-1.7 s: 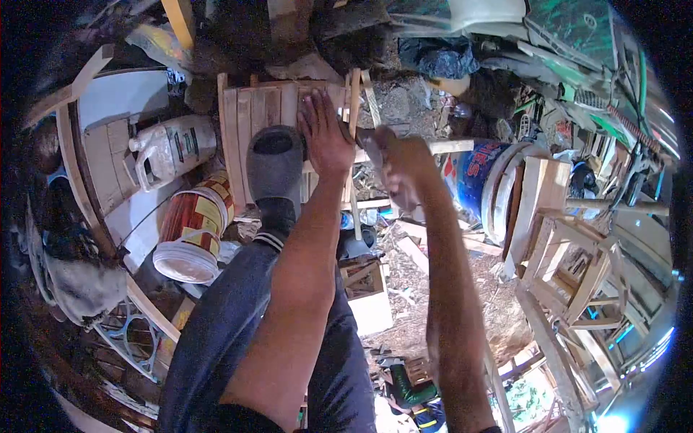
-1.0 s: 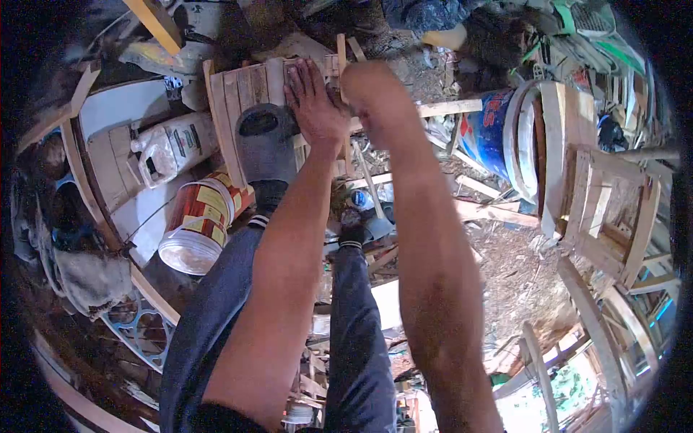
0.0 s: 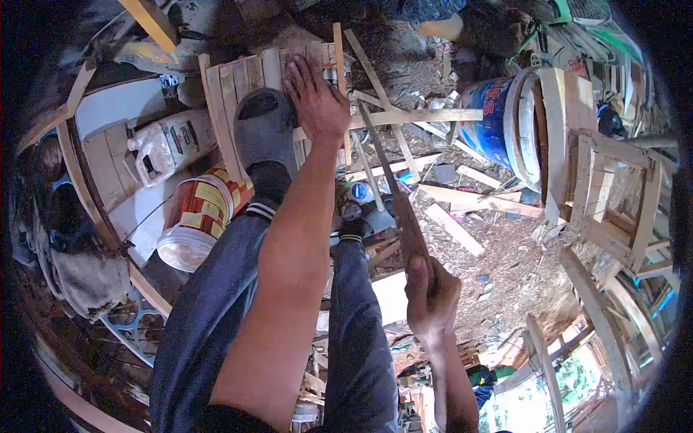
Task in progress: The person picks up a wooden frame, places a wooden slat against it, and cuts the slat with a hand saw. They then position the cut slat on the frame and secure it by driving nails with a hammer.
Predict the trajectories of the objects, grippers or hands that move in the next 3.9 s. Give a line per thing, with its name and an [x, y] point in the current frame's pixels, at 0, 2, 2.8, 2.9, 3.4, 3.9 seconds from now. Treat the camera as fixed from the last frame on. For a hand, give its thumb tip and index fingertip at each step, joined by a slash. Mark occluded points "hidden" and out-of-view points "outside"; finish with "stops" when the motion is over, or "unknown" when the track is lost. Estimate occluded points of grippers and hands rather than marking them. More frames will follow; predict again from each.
hand saw: [396, 195] [375, 129] [381, 113] [378, 133] [383, 120] [402, 129]
pale wooden slat: [349, 122] [350, 125] [350, 126] [349, 129] [297, 140] [301, 127]
left hand: [333, 85]/[309, 56] [336, 91]/[313, 59] [338, 89]/[317, 59] [338, 89]/[319, 60] [349, 95]/[337, 75] [352, 151]/[356, 137]
right hand: [418, 256]/[410, 275] [392, 138]/[390, 153] [405, 116]/[403, 107] [413, 147]/[403, 157] [426, 132]/[415, 153] [441, 175]/[424, 191]

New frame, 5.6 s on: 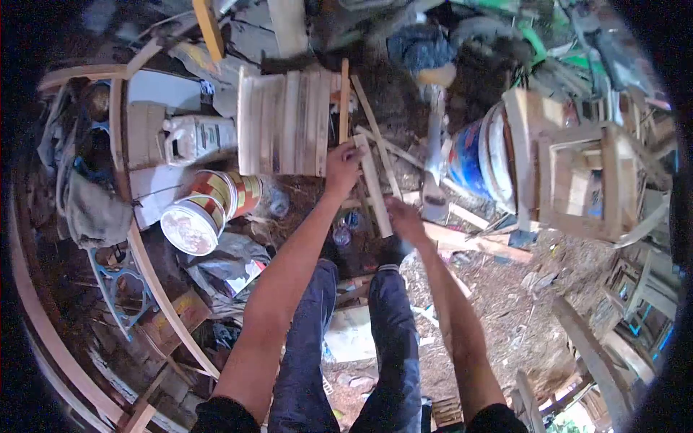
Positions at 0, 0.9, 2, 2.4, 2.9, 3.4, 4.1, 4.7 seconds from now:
pale wooden slat: [372, 186] [334, 128] [333, 134] stops
wooden-handled hammer: hidden [339, 189] [339, 189] [339, 189] [339, 189] [274, 200] [270, 189] [278, 191]
left hand: [366, 149]/[364, 145] [327, 130]/[329, 104] [365, 208]/[369, 195] [350, 194]/[342, 183] [340, 197]/[333, 189] [275, 214]/[276, 210] [283, 209]/[278, 209] [280, 216]/[278, 214]
right hand: [395, 206]/[390, 200] [334, 152]/[342, 133] [392, 212]/[393, 207] [366, 204]/[372, 193] [378, 209]/[386, 201] [290, 214]/[294, 203] [280, 206]/[283, 192] [284, 209]/[291, 202]

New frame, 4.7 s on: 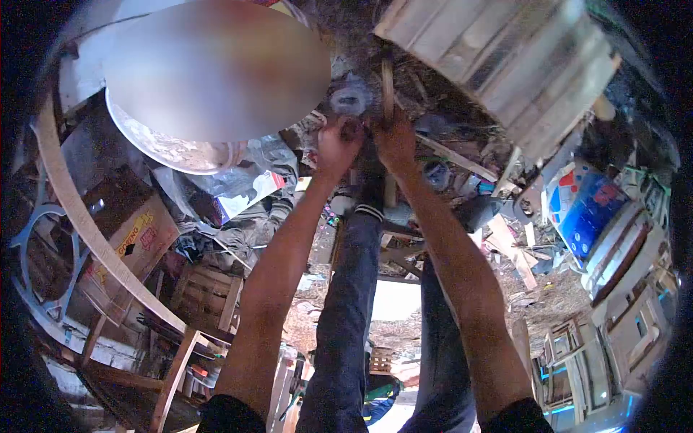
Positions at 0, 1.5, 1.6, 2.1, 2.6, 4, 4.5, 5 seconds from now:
wooden-handled hammer: [388, 92] [618, 151] [600, 152] [574, 144] [575, 139] [589, 164] [584, 136] [585, 128]
left hand: [360, 128]/[356, 121] [568, 135]/[596, 134] [565, 142]/[592, 138] [561, 134]/[587, 131] [570, 138]/[582, 135] [543, 147]/[545, 132] [540, 147]/[545, 142] [540, 158]/[544, 152]
right hand: [369, 118]/[383, 112] [574, 177]/[597, 174] [563, 178]/[586, 173] [545, 172]/[561, 168] [539, 164]/[564, 153] [552, 168]/[568, 170] [554, 150]/[564, 147] [549, 149]/[560, 149]

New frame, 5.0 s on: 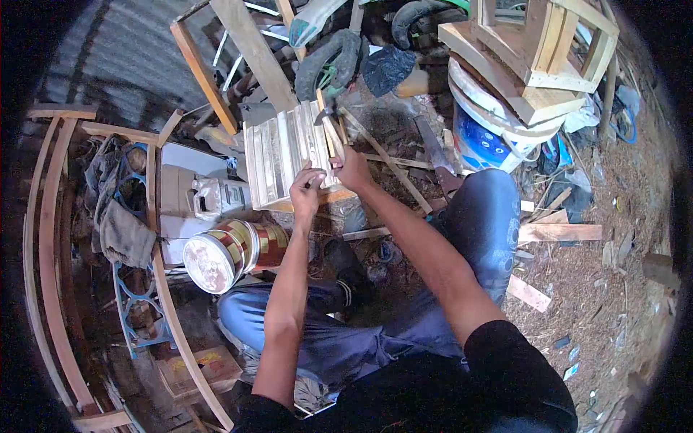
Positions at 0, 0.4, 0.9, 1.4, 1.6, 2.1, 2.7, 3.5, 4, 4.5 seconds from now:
wooden-handled hammer: [334, 135] [336, 138] [337, 137] [336, 138] [337, 137] [338, 150] [339, 149] [325, 153] [327, 149] [330, 149]
right hand: [334, 166]/[341, 156] [335, 168]/[343, 158] [337, 163]/[342, 157] [336, 164]/[342, 156] [336, 163]/[341, 157] [338, 170]/[351, 165] [335, 176]/[344, 166] stops

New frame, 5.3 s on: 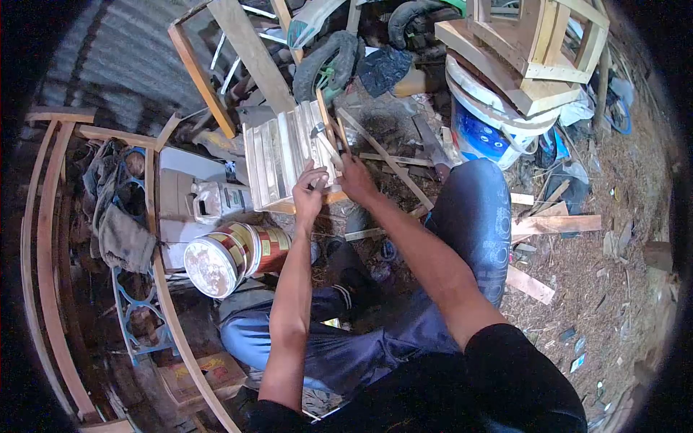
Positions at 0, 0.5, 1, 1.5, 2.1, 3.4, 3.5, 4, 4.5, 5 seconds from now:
wooden-handled hammer: [329, 149] [327, 151] [327, 151] [331, 152] [325, 152] [330, 153] [329, 153] [339, 182] [330, 176] [337, 185]
right hand: [337, 179]/[343, 162] [337, 180]/[340, 162] [338, 180]/[340, 156] [339, 179]/[343, 164] [337, 179]/[340, 162] [337, 179]/[342, 164] [337, 180]/[341, 165] [342, 195]/[354, 188] [340, 195]/[349, 186] [347, 197]/[352, 188]

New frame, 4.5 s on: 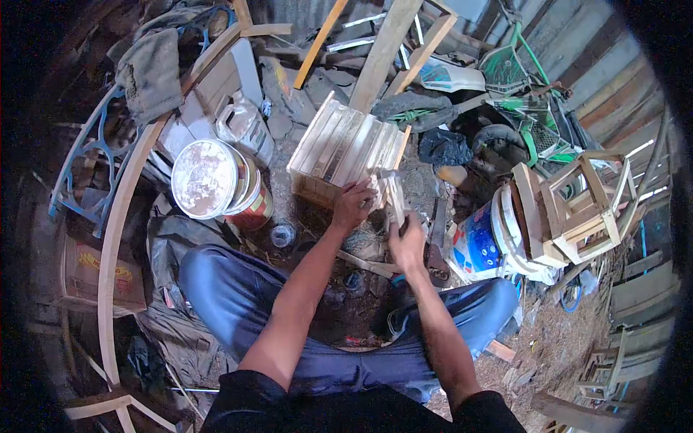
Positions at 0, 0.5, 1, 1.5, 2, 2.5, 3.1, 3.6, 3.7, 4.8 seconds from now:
wooden-handled hammer: [395, 201] [390, 210] [389, 200] [389, 212] [394, 198] [388, 203] [403, 181] [388, 174] stops
left hand: [373, 201]/[374, 196] [374, 201]/[375, 196] [375, 201]/[374, 196] [372, 200]/[371, 196] [373, 201]/[373, 196] [373, 200]/[374, 196] [375, 201]/[377, 196] [377, 201]/[381, 194] [377, 200]/[381, 192] [376, 205]/[384, 183]
right hand: [394, 221]/[401, 219] [392, 225]/[397, 221] [390, 224]/[395, 223] [390, 229]/[397, 225] [393, 224]/[399, 222] [392, 231]/[397, 218] [391, 195]/[400, 188] [383, 193]/[393, 177] [386, 192]/[396, 174] [387, 194]/[396, 172]

